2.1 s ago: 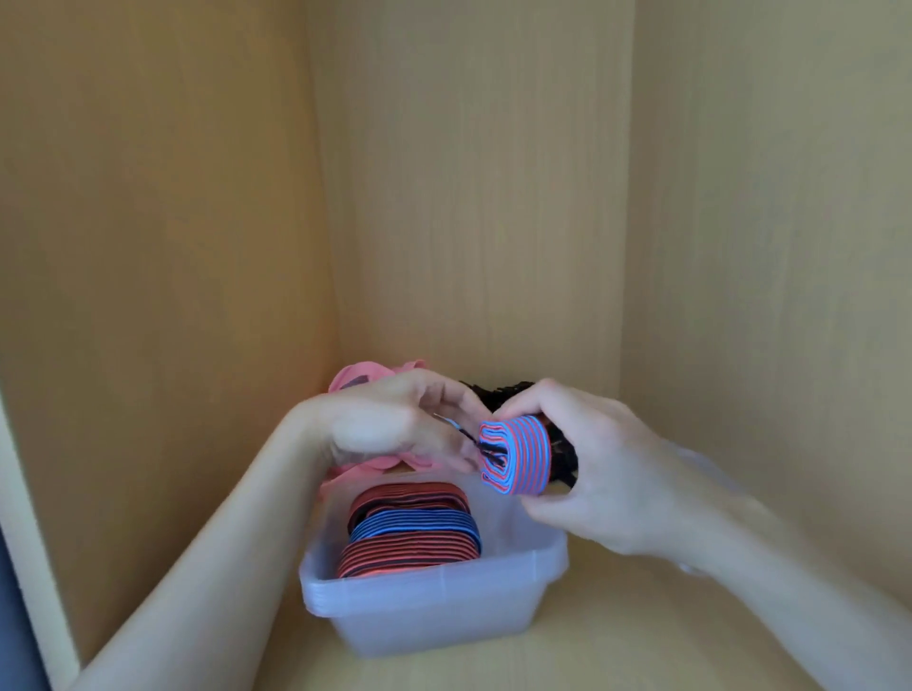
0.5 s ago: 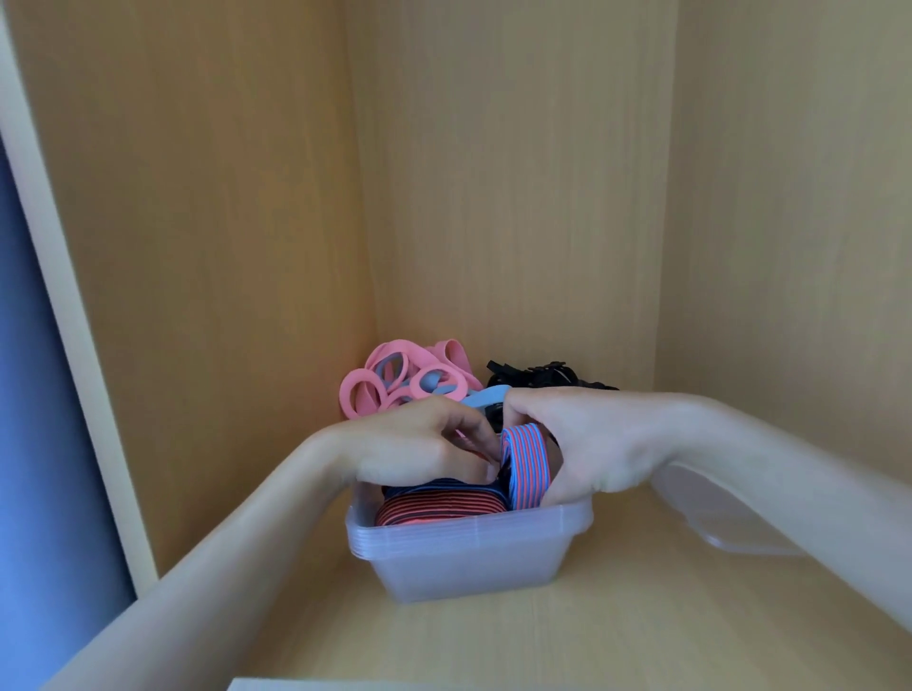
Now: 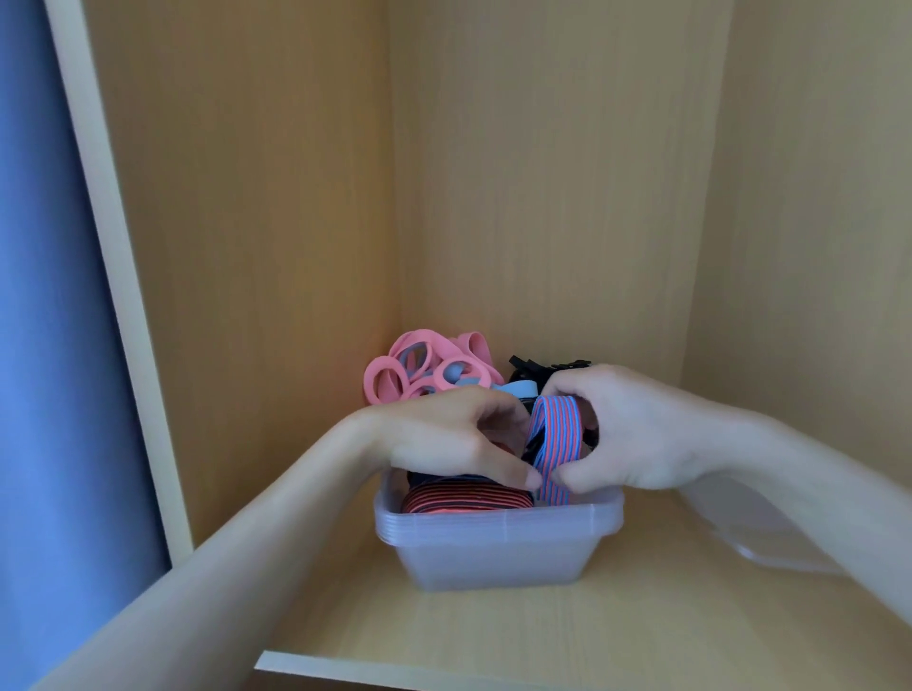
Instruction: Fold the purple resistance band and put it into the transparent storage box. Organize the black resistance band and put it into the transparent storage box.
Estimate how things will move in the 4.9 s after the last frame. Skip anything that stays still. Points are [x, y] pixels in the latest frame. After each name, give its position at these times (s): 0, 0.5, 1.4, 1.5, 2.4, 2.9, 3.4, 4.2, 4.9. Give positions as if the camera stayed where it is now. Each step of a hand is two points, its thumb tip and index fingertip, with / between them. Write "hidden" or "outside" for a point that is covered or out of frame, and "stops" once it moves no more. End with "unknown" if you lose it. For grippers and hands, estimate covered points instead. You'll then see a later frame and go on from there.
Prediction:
purple striped resistance band: [556, 446] [579, 403] [567, 448] [567, 453] [545, 472] [540, 471] [535, 470] [539, 454] [593, 449]
left hand: [540, 483]/[536, 444] [542, 447]/[532, 407] [523, 470]/[541, 408] unknown
right hand: [543, 457]/[531, 423] [559, 471]/[547, 391] [566, 487]/[545, 417] [564, 483]/[534, 425] unknown

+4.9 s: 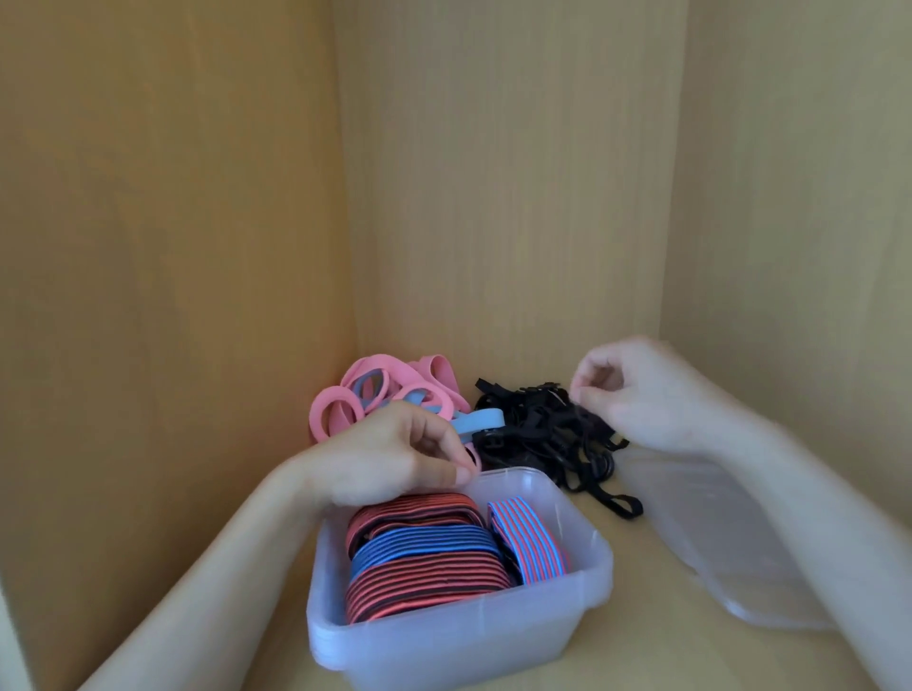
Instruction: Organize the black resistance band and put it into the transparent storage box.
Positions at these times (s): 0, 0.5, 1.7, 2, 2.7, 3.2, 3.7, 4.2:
transparent box lid: [712, 520] [724, 540] [638, 355] [562, 351] [499, 466] [487, 505] [500, 516] [499, 515]
left hand: [462, 478]/[466, 482] [466, 479]/[468, 486] [476, 448]/[480, 455] [445, 359]/[467, 402] [414, 440]/[416, 460] [378, 469]/[398, 482] [474, 501]/[465, 495] [534, 573]/[507, 481]
right hand: [577, 391]/[576, 409] [624, 482]/[659, 478] [699, 266]/[715, 290] [652, 290]/[660, 305] [563, 408]/[540, 375] [522, 449]/[517, 446] [527, 460]/[483, 444] [530, 464]/[485, 452]

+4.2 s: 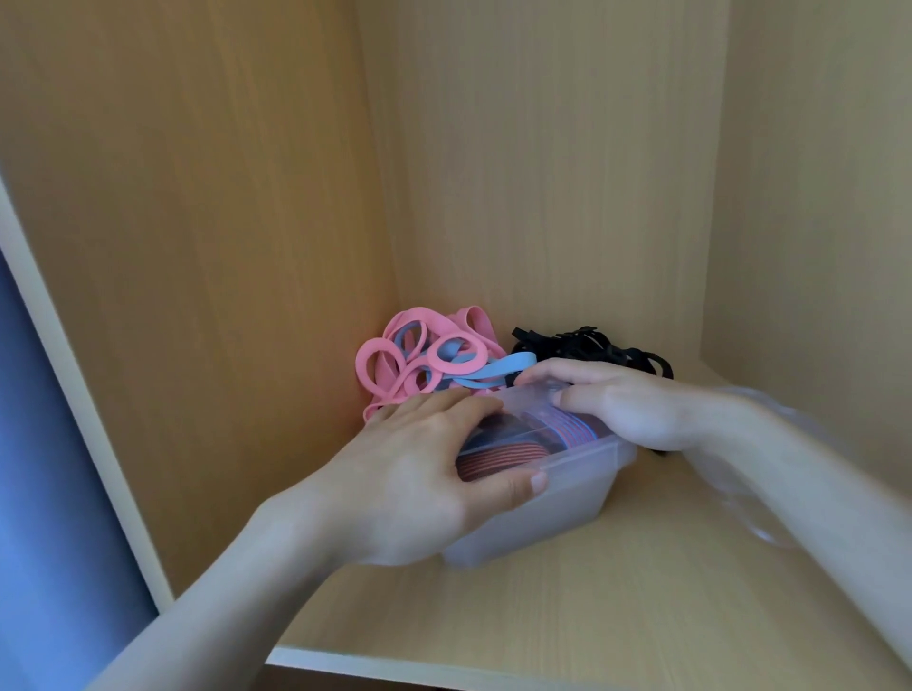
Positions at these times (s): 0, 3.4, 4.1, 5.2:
transparent storage box: [530, 477] [519, 457] [514, 457] [504, 456]
transparent box lid: [516, 432] [513, 415] [507, 415] [508, 399]
stack of transparent boxes: [539, 510] [520, 482] [514, 484] [508, 488]
left hand: [543, 476]/[528, 407] [444, 390]/[470, 386] [420, 397]/[462, 386] [421, 369]/[459, 349]
right hand: [557, 397]/[514, 388] [527, 411]/[516, 376] [522, 417]/[507, 386] [528, 386]/[511, 358]

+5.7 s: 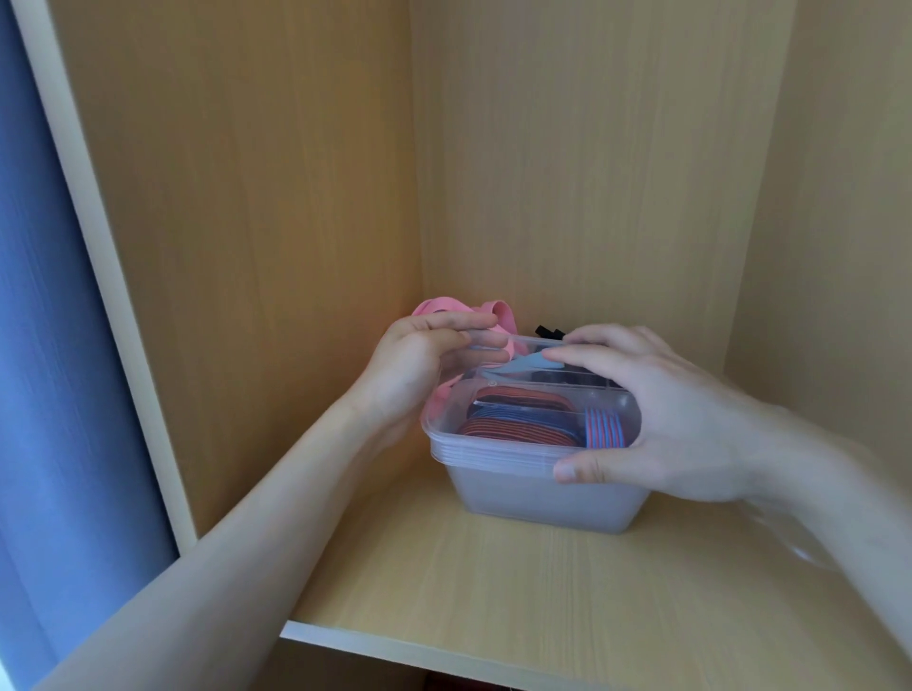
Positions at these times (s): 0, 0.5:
left hand: [464, 344]/[495, 327] [459, 325]/[485, 299]
right hand: [545, 429]/[530, 340] [548, 452]/[527, 331]

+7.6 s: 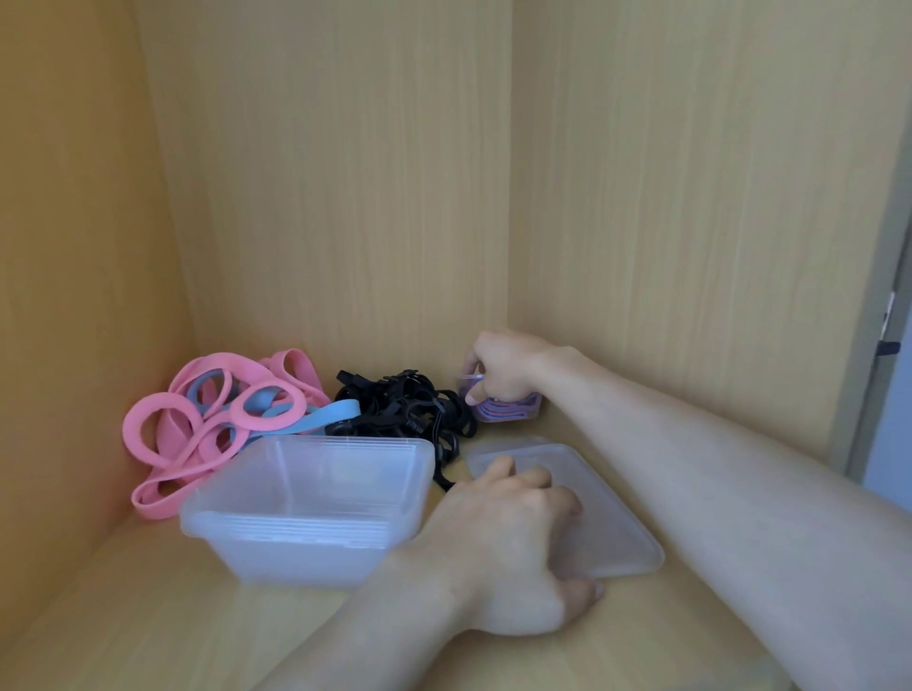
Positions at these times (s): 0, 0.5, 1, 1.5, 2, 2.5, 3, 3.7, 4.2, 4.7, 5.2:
stack of transparent boxes: [314, 509] [314, 509] [314, 509] [344, 512] [349, 504] stops
black strap resistance band: [406, 409] [406, 409] [404, 409] [402, 409] [400, 363] [404, 342] [413, 318] [392, 290] [379, 307] [395, 295] [418, 295]
pink and blue resistance bands: [228, 417] [228, 417] [228, 417] [228, 417] [222, 388] [251, 387] [257, 381] stops

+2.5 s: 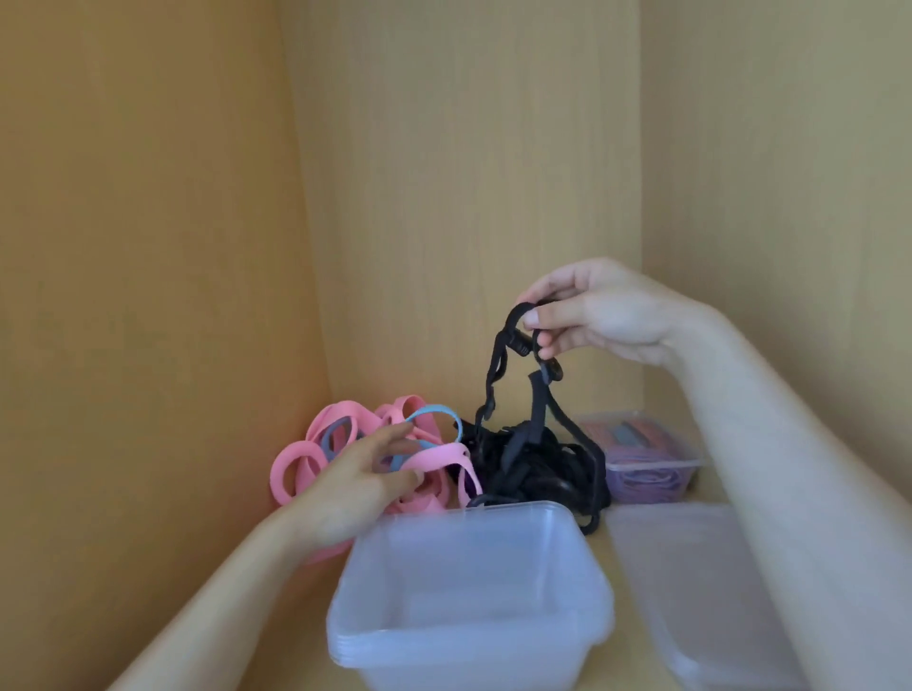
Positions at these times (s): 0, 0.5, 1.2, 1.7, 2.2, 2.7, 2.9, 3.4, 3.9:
black strap resistance band: [524, 392] [534, 365] [511, 336] [498, 354] [513, 341] [539, 339] [542, 336] [551, 320] [645, 345]
left hand: [415, 480]/[423, 430] [503, 403]/[502, 371] [454, 297]/[456, 301] [483, 354]/[478, 322] [501, 417]/[491, 435] [473, 372]/[472, 392] [492, 442]/[497, 429] [498, 431]/[490, 451] [429, 428]/[440, 446]
right hand: [527, 328]/[518, 315] [545, 283]/[545, 270] [513, 281]/[519, 264] [478, 295]/[474, 301] [506, 258]/[502, 270] [560, 261]/[555, 273] [553, 255]/[552, 269] [571, 233]/[575, 249] [626, 217]/[628, 236]

